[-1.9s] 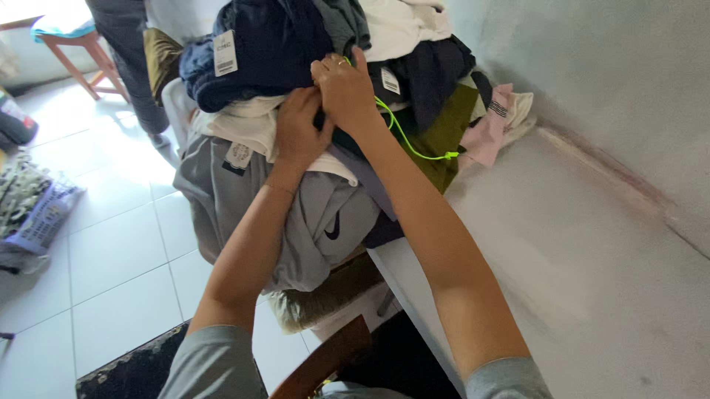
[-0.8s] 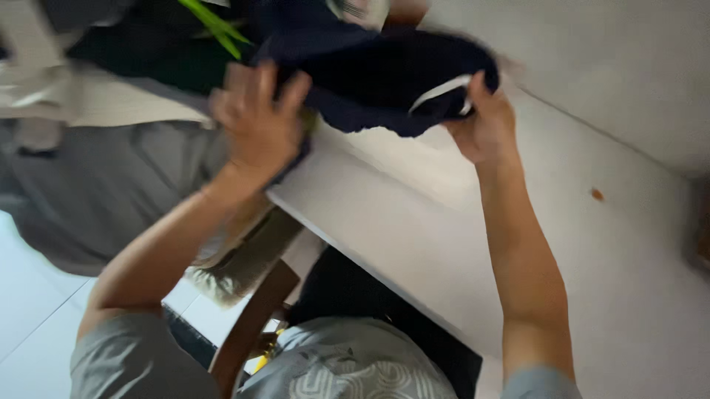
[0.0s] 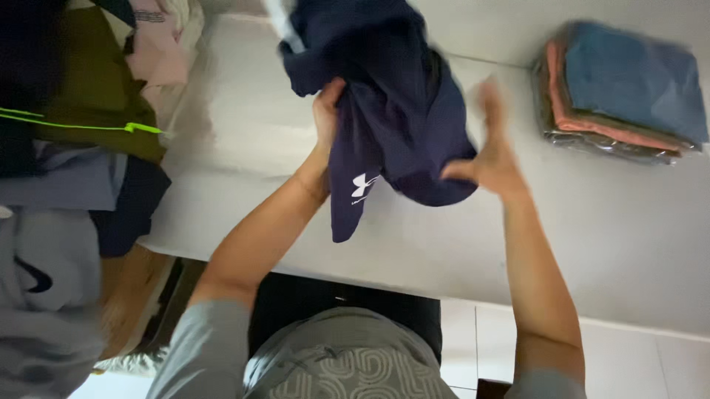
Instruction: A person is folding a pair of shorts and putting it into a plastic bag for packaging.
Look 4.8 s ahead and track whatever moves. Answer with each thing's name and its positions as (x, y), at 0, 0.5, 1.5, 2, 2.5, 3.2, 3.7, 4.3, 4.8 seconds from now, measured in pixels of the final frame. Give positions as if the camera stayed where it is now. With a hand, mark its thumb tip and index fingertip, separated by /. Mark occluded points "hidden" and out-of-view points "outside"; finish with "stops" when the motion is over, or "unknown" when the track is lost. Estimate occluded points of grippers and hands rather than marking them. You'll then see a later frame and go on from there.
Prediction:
navy blue shorts: (388, 105) (446, 104) (388, 208) (387, 219) (386, 193) (363, 206) (375, 188) (373, 190) (367, 207)
left hand: (352, 86)/(354, 74) (282, 63)/(308, 65) (251, 158)/(278, 129) (329, 154)/(308, 150) (318, 123)/(308, 108) (325, 124)/(307, 120) (305, 170)/(293, 159) (266, 151)/(268, 136) (304, 113)/(298, 121)
right hand: (449, 168)/(486, 85) (581, 124)/(567, 127) (497, 231)/(511, 209) (452, 189)/(471, 156) (465, 154)/(465, 148) (448, 171)/(452, 166) (462, 199)/(482, 208) (490, 207)/(500, 204) (456, 142)/(465, 145)

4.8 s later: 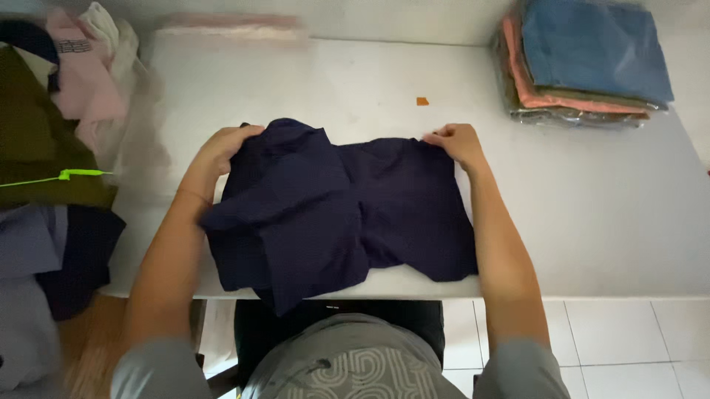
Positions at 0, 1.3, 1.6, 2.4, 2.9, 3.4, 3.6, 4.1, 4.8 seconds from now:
navy blue shorts: (342, 213) (345, 195) (346, 190) (341, 188) (339, 187) (342, 195) (343, 195) (344, 197) (348, 178)
left hand: (260, 126)/(257, 134) (261, 144)/(253, 136) (257, 132)/(249, 117) (237, 189)/(237, 197) (233, 189)/(227, 189) (218, 202)/(229, 205) (230, 203)/(236, 207) (221, 216)/(218, 217) (227, 107)/(222, 108)
right hand: (424, 133)/(434, 135) (446, 130)/(458, 126) (455, 124)/(462, 123) (445, 210)/(475, 221) (481, 229)/(493, 215) (312, 265)/(308, 224) (252, 246)/(250, 212) (478, 149)/(468, 140) (473, 116)/(490, 114)

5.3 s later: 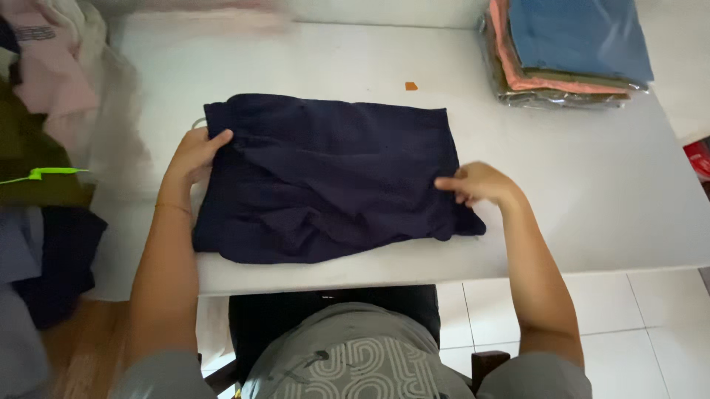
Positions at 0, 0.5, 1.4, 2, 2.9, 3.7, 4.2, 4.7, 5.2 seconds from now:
left hand: (234, 134)/(230, 136) (232, 129)/(227, 131) (237, 130)/(214, 118) (422, 202)/(419, 195) (390, 249)/(393, 241) (352, 243)/(358, 237) (324, 255)/(337, 247) (436, 256)/(441, 229) (474, 281)/(470, 233)
right hand: (435, 183)/(455, 192) (427, 213)/(441, 202) (436, 141)/(461, 131) (450, 103)/(452, 109) (486, 177)/(489, 188) (462, 236)/(475, 224) (483, 228)/(483, 223) (436, 119)/(453, 131) (399, 125)/(405, 105)

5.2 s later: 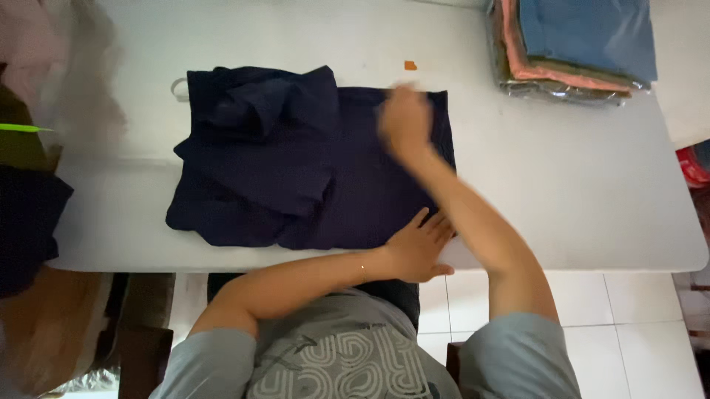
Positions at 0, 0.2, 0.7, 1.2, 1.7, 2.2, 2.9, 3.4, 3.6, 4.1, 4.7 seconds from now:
navy blue shorts: (314, 161) (313, 159) (320, 166) (333, 164) (321, 171) (324, 169) (319, 169) (323, 167) (326, 167) (321, 164) (327, 162)
left hand: (455, 271)/(456, 223) (453, 271)/(445, 243) (329, 100)/(312, 80) (322, 244)/(332, 239) (234, 106)/(231, 97) (250, 76)/(229, 99) (221, 80)/(213, 81) (227, 73)/(216, 71) (229, 73)/(222, 70) (212, 58)/(205, 66) (174, 95)/(172, 107)
right hand: (393, 106)/(401, 85) (370, 118)/(383, 99) (385, 102)/(418, 90) (390, 97)/(423, 86) (417, 101)/(423, 90) (416, 101)/(422, 94) (430, 101)/(437, 94) (436, 98)/(440, 99) (427, 97)/(435, 98) (418, 88)/(443, 81) (211, 147)/(210, 142)

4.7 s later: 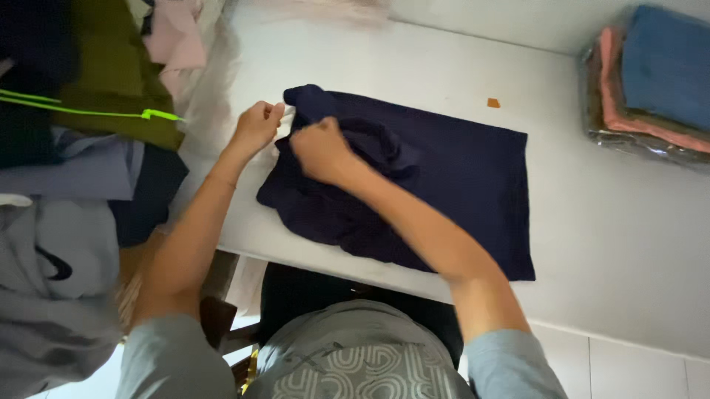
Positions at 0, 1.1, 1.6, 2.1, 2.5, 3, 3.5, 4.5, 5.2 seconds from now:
left hand: (282, 106)/(277, 115) (336, 110)/(337, 98) (341, 87)/(335, 85) (347, 75)/(339, 83) (339, 88)/(330, 87) (296, 154)/(275, 158) (286, 174)/(272, 176) (261, 164)/(268, 156) (273, 164)/(278, 152)
right hand: (304, 154)/(303, 149) (450, 187)/(478, 165) (529, 143)/(536, 141) (518, 130)/(525, 132) (512, 138)/(521, 133) (511, 225)/(523, 232) (492, 240)/(509, 237) (527, 246)/(530, 244) (525, 246)/(549, 246)

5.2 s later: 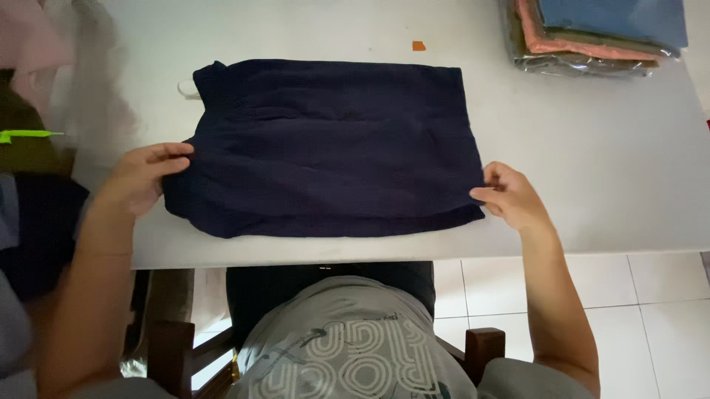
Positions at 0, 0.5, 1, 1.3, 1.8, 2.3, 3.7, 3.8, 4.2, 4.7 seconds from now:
left hand: (188, 167)/(191, 152) (258, 225)/(255, 206) (244, 228)/(242, 229) (304, 123)/(304, 116) (294, 100)/(286, 77) (316, 163)/(305, 108) (339, 117)/(329, 86) (335, 116)/(324, 87) (408, 218)/(416, 178) (367, 215)/(365, 204)
right hand: (470, 193)/(492, 188) (454, 233)/(454, 205) (466, 226)/(463, 224) (369, 131)/(366, 120) (398, 102)/(420, 78) (424, 110)/(443, 86) (411, 110)/(423, 83) (431, 104)/(447, 78) (413, 94)/(434, 72) (350, 97)/(356, 70)

